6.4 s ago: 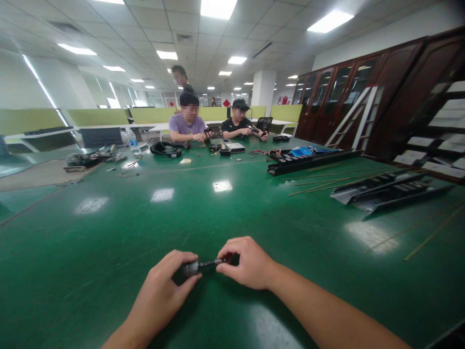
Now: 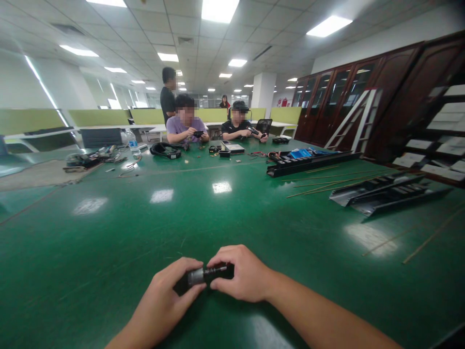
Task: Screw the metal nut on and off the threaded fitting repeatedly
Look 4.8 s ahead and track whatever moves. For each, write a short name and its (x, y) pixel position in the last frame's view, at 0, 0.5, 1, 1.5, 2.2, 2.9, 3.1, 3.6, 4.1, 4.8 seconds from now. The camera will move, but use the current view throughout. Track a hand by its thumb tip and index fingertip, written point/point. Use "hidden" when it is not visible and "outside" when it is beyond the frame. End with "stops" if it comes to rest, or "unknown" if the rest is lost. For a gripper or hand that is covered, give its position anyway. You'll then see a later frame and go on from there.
black and silver threaded fitting with nut: (201, 276) (202, 276) (202, 276) (200, 275) (199, 273) (198, 273) (197, 272) (197, 271) (195, 269) (194, 268)
left hand: (201, 282)/(204, 268) (201, 282)/(204, 269) (200, 283)/(203, 268) (199, 282)/(201, 268) (197, 281)/(200, 266) (196, 280)/(199, 265) (196, 279)/(198, 265) (195, 279)/(197, 264) (193, 277)/(195, 263) (191, 277)/(194, 262)
right hand: (213, 287)/(208, 271) (213, 284)/(208, 272) (214, 284)/(210, 273) (213, 283)/(212, 273) (214, 276)/(214, 272) (213, 279)/(215, 270) (214, 275)/(215, 270) (215, 273)/(216, 268) stops

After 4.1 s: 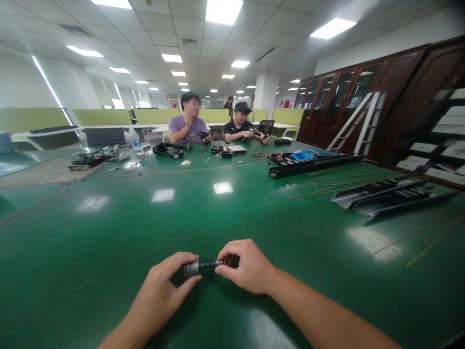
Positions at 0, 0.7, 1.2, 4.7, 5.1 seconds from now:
right hand: (217, 270)/(218, 266) (218, 269)/(218, 265) (219, 268)/(219, 265) (217, 281)/(211, 278) (218, 293)/(211, 281)

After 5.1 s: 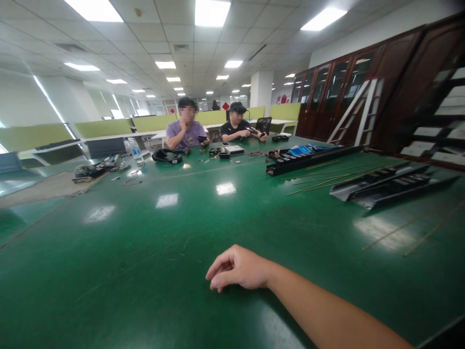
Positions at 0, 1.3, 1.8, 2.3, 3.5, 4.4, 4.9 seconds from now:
right hand: (212, 292)/(206, 282) (213, 277)/(210, 271) (223, 257)/(215, 239) (220, 264)/(212, 247) (212, 261)/(208, 256) (215, 263)/(211, 259) (215, 265)/(211, 260)

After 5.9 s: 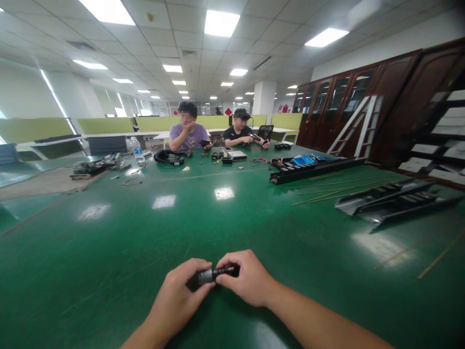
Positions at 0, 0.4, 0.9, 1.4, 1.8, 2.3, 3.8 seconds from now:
black and silver threaded fitting with nut: (211, 275) (208, 277) (207, 274) (208, 275) (206, 272) (205, 271) (200, 267)
left hand: (209, 281)/(212, 268) (206, 283)/(209, 268) (206, 281)/(208, 267) (205, 281)/(208, 267) (204, 278)/(206, 265) (203, 277)/(205, 263) (199, 272)/(201, 260)
right hand: (220, 279)/(216, 275) (219, 279)/(216, 276) (220, 278)/(217, 275) (220, 277)/(217, 275) (222, 275)/(220, 270) (224, 272)/(222, 267) (224, 270)/(222, 266)

